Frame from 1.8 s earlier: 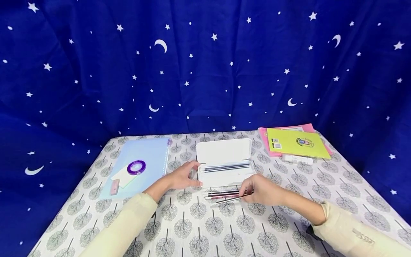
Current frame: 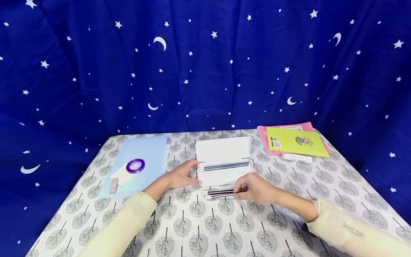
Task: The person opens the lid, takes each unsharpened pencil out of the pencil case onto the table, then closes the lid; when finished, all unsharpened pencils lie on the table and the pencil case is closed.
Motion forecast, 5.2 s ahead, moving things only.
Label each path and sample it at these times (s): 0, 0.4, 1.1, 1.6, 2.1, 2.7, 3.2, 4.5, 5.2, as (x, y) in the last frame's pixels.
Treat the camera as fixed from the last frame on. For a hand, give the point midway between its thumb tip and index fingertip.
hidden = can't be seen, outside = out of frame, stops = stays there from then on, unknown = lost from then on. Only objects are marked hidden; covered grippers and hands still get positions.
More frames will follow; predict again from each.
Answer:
right hand: (243, 197) (243, 198) (243, 198) (243, 197) (243, 198) (242, 198) (241, 192) (235, 173) (235, 174)

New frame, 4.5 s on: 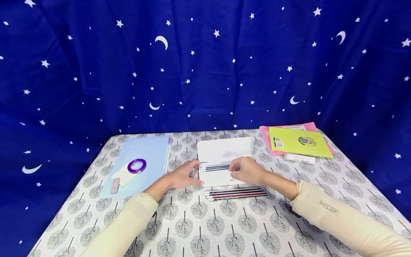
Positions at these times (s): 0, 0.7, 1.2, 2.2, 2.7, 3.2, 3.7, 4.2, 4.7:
black pencil: (226, 169) (226, 169) (226, 169) (226, 169) (228, 171) (228, 171) (230, 176) (231, 182) (233, 190)
right hand: (237, 174) (238, 175) (236, 173) (235, 174) (236, 175) (235, 173) (238, 178) (241, 183) (245, 194)

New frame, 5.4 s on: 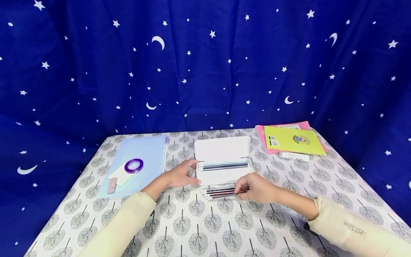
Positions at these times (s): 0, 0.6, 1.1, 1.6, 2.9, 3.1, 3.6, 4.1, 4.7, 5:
right hand: (244, 198) (243, 199) (242, 201) (242, 199) (240, 184) (240, 180) (240, 172) (238, 168) (238, 168) (237, 171)

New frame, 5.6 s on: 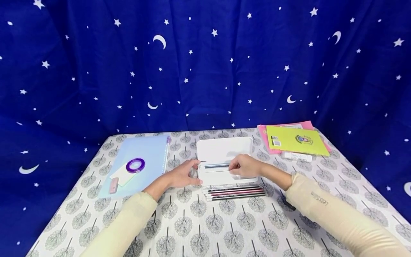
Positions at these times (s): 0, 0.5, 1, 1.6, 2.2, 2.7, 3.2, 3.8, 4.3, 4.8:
navy blue pencil: (226, 171) (226, 170) (226, 170) (227, 171) (229, 176) (232, 185) (233, 191) (234, 196) stops
right hand: (237, 174) (237, 173) (238, 172) (240, 174) (243, 178) (247, 187) (249, 194) (249, 197) stops

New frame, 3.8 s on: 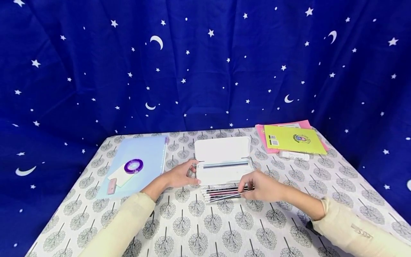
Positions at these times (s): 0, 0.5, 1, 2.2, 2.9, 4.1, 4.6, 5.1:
right hand: (247, 197) (248, 197) (249, 197) (250, 200) (250, 200) (243, 190) (242, 183) (238, 176)

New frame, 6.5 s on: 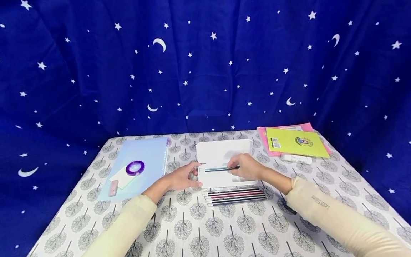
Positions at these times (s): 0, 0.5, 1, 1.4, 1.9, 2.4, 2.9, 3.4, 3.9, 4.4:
dark blue pencil: (225, 169) (226, 171) (227, 172) (226, 173) (226, 172) (228, 172) (229, 177) (230, 179) (232, 186) (233, 192)
right hand: (236, 171) (236, 174) (236, 176) (235, 176) (234, 174) (238, 174) (241, 178) (242, 181) (245, 187) (246, 194)

